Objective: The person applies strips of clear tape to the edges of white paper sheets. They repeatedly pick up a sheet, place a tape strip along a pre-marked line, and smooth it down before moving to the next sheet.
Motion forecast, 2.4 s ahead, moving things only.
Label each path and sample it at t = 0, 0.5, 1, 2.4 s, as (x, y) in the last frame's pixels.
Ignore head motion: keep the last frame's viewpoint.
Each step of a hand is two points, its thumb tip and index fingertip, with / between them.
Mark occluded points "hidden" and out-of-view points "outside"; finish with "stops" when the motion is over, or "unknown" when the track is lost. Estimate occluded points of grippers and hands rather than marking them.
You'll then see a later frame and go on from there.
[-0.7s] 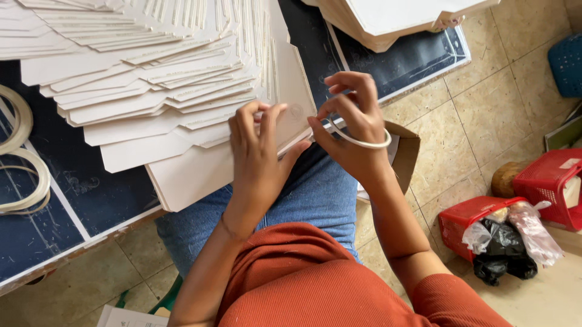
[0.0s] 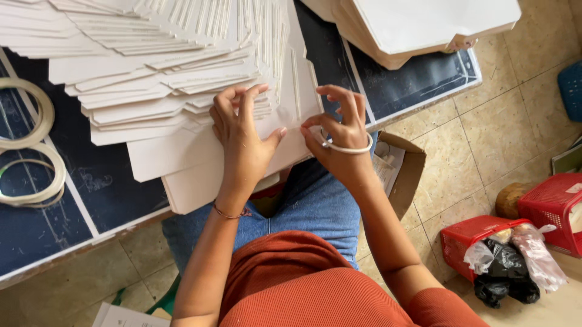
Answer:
thin white tape roll: (347, 144) (344, 175) (310, 188) (355, 144)
white die-cut paper sheet: (205, 150) (204, 151) (227, 156) (229, 150)
left hand: (284, 135)/(264, 90) (282, 133)/(261, 97) (260, 178)/(226, 135) (229, 110)/(235, 110)
right hand: (303, 125)/(310, 126) (296, 151)/(296, 146) (262, 173)/(268, 172) (302, 122)/(317, 122)

